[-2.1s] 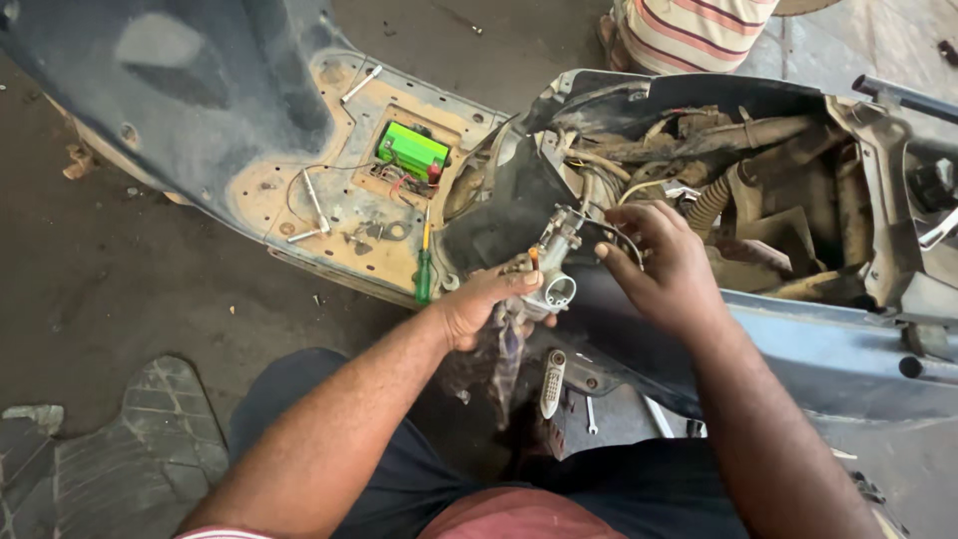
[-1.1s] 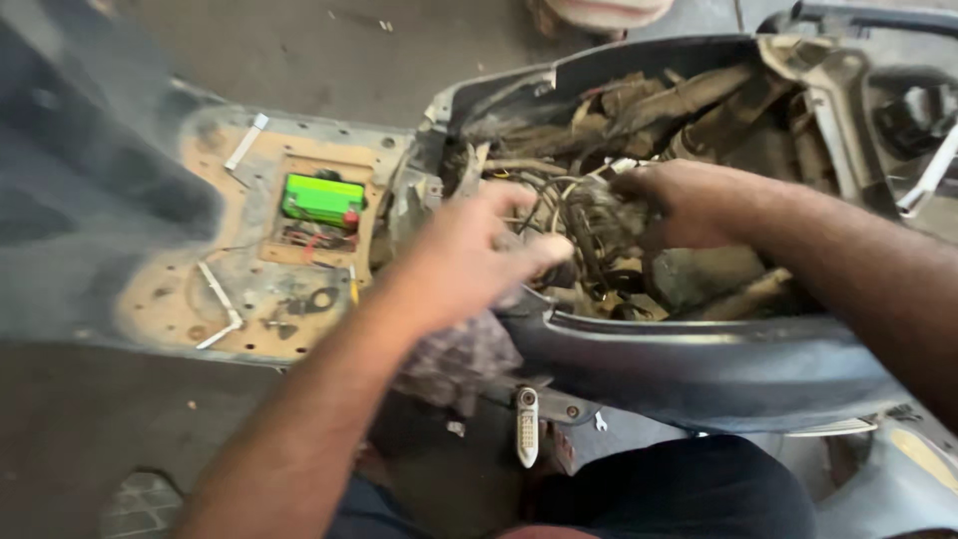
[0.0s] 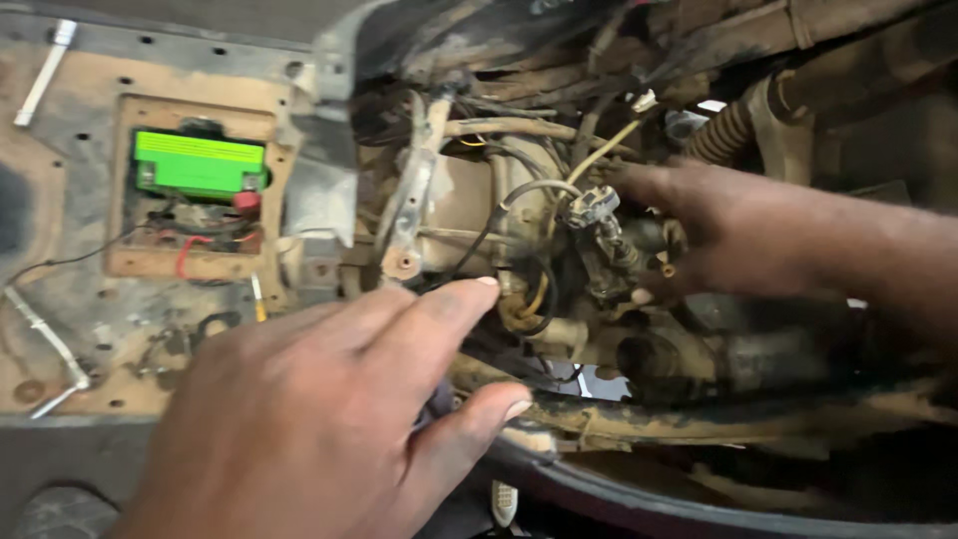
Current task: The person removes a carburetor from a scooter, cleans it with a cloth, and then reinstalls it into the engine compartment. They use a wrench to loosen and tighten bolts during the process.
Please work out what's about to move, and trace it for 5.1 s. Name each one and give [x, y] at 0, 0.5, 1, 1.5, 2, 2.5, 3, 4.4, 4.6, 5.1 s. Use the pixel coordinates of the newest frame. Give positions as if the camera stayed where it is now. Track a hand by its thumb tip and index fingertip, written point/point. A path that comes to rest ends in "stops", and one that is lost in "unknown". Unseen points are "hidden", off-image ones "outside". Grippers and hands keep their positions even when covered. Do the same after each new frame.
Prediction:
metal carburetor: [617, 243] [594, 216] [595, 233] [614, 205] [634, 177] stops
purple checked cloth: [439, 401] [316, 432] [203, 460] [320, 492] [563, 447] [482, 468] [477, 507] outside outside outside
dark oval carburetor gasket: [217, 326] [217, 326] [217, 326] [217, 326] [217, 326] [217, 326] [276, 293] outside outside outside
left hand: [502, 406]/[470, 287] [514, 401]/[465, 339] [507, 425]/[446, 383] outside/[619, 458] [495, 493]/[507, 471] [262, 291]/[252, 265] [260, 281]/[254, 267] outside outside outside
right hand: [641, 292]/[612, 176] [624, 231]/[608, 171] [629, 239]/[624, 184] [639, 230]/[626, 170] [624, 411]/[609, 381] [512, 496]/[505, 502] outside outside/[624, 524] [707, 534]/[717, 498] outside

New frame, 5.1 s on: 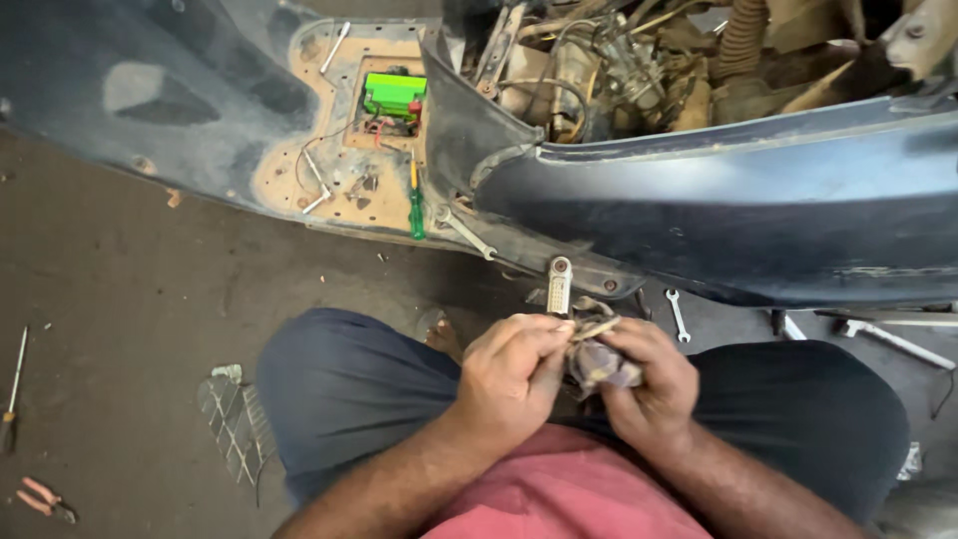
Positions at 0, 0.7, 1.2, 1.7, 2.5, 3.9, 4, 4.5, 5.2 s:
purple checked cloth: [599, 364] [623, 391] [602, 338] [561, 376] [594, 354] [526, 308] [509, 317] [496, 292] [513, 320]
dark oval carburetor gasket: [593, 328] [577, 372] [448, 324] [454, 321] [463, 317] hidden hidden [497, 376] hidden
left hand: [565, 345]/[562, 334] [571, 397]/[582, 372] [512, 333]/[502, 330] [539, 359]/[521, 344] [513, 351]/[512, 337] [542, 350]/[573, 325] [537, 354]/[568, 331] [494, 304]/[528, 303] [525, 343]/[549, 349]
right hand: [603, 357]/[611, 333] [620, 359]/[606, 349] [606, 329]/[610, 296] [574, 347]/[564, 333] [623, 315]/[616, 276] [559, 350]/[553, 356] [549, 350]/[544, 359] [511, 384]/[513, 401] [527, 366]/[515, 356]

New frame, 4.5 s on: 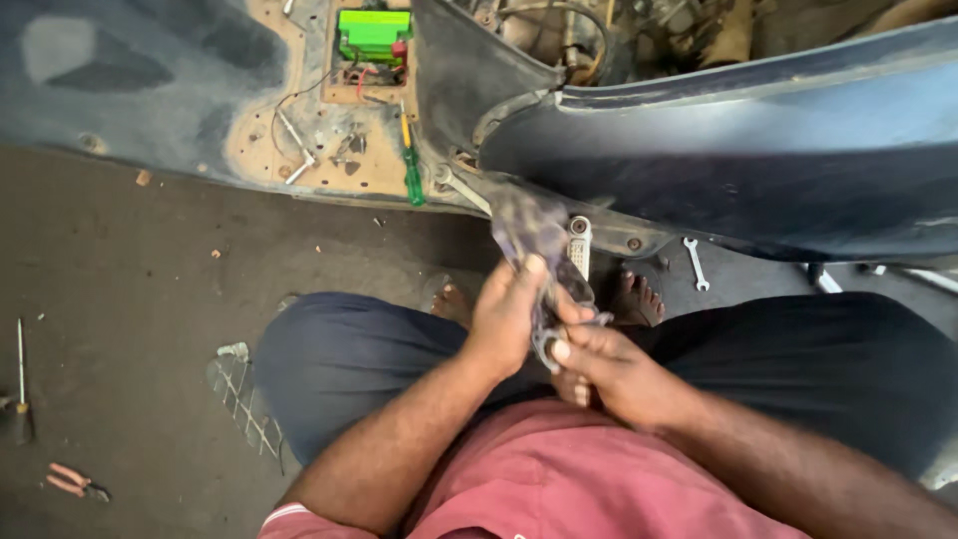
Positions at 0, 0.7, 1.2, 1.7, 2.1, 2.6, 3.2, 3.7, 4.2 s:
purple checked cloth: [530, 240] [553, 268] [562, 258] [582, 251] [569, 331] [579, 343] [586, 288] [629, 256] [600, 241]
dark oval carburetor gasket: [551, 347] hidden hidden [592, 299] [610, 291] [592, 287] [584, 269] [578, 253] hidden
left hand: [530, 254]/[567, 247] [572, 295]/[599, 297] [560, 271]/[597, 258] [580, 265]/[588, 269] [569, 287]/[553, 288] [575, 282]/[578, 282] [564, 299]/[565, 279] [566, 261]/[567, 270] [571, 249]/[572, 258]
right hand: [559, 339]/[563, 357] [573, 317]/[558, 307] [594, 313]/[596, 326] [586, 320]/[593, 333] [617, 308]/[617, 320] [591, 311]/[572, 288] [600, 266]/[583, 245] [646, 246]/[649, 206] [614, 215]/[612, 193]

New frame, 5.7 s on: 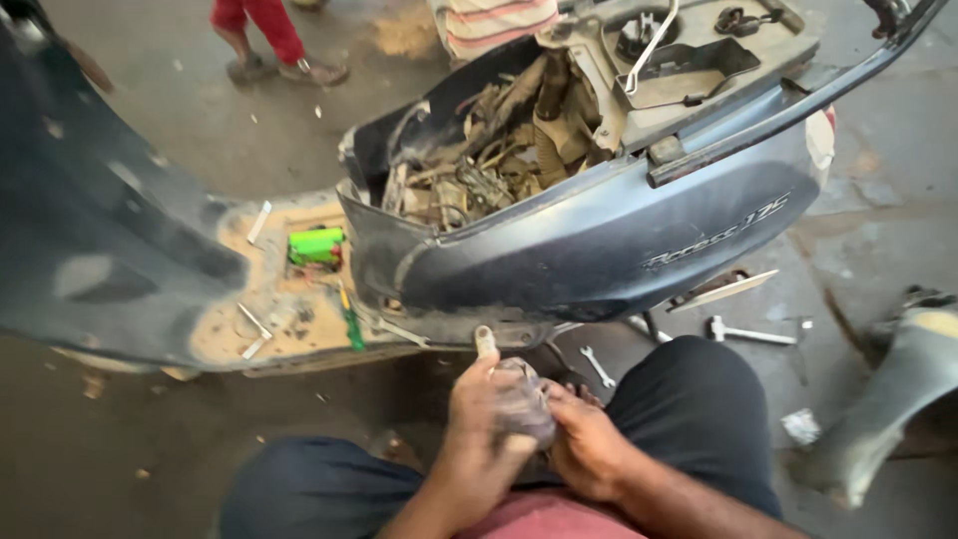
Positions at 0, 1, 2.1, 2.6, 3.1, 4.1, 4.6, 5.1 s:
left hand: [512, 432]/[492, 387] [369, 482]/[375, 426] [288, 153]/[316, 165] [121, 281]/[128, 291] [149, 201]/[150, 233] [288, 233]/[275, 238] [284, 234]/[281, 235] [264, 256]/[262, 260]
right hand: [547, 396]/[526, 389] [535, 270]/[533, 268] [618, 143]/[619, 145] [745, 112]/[740, 118] outside outside outside outside

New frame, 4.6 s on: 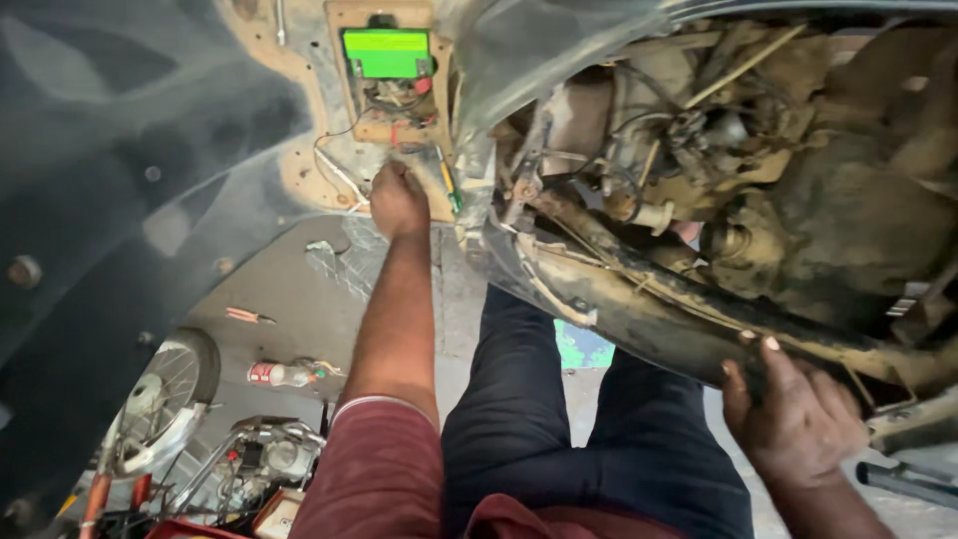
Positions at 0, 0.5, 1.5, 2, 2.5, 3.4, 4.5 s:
metal carburetor: [716, 142] [716, 142] [716, 142] [716, 142] [674, 143] [634, 209] [616, 211]
dark oval carburetor gasket: [754, 367] [759, 356] [649, 276] hidden hidden hidden hidden
small metal bolt: hidden hidden hidden [651, 245] [642, 235] [630, 222] hidden
left hand: [406, 172]/[402, 168] [389, 203]/[387, 204] [639, 308]/[647, 261] [645, 263]/[630, 255] [614, 230]/[602, 244] [625, 225]/[621, 208] [617, 211]/[617, 203]
right hand: [730, 363]/[769, 338] [735, 347]/[775, 323] [640, 290]/[622, 276] [730, 191]/[785, 140] [677, 179]/[723, 109] [648, 249]/[667, 176] [646, 242]/[645, 168]

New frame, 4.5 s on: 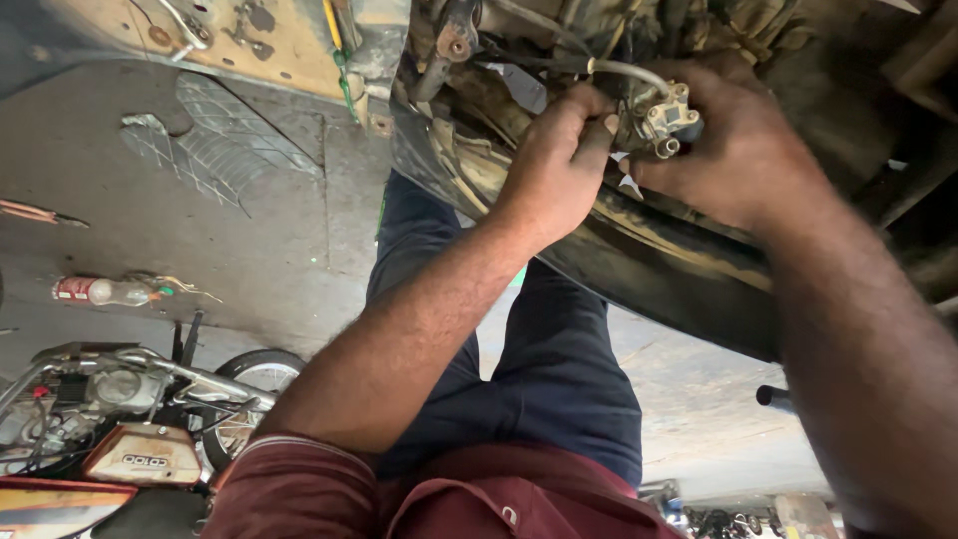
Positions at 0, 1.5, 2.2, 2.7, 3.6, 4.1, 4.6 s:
metal carburetor: [659, 120] [632, 120] [635, 108] [615, 138] [614, 165] [623, 153] [592, 181]
left hand: [611, 124]/[610, 113] [585, 129]/[588, 112] [583, 119]/[580, 108] [576, 143]/[583, 100] [600, 152]/[616, 134] [573, 144]/[592, 98] [540, 170]/[558, 136]
right hand: [642, 171]/[657, 66] [629, 186]/[630, 61] [629, 174]/[633, 66] [625, 196]/[623, 71] [599, 211]/[587, 119] [602, 218]/[597, 87] [589, 228]/[583, 121]

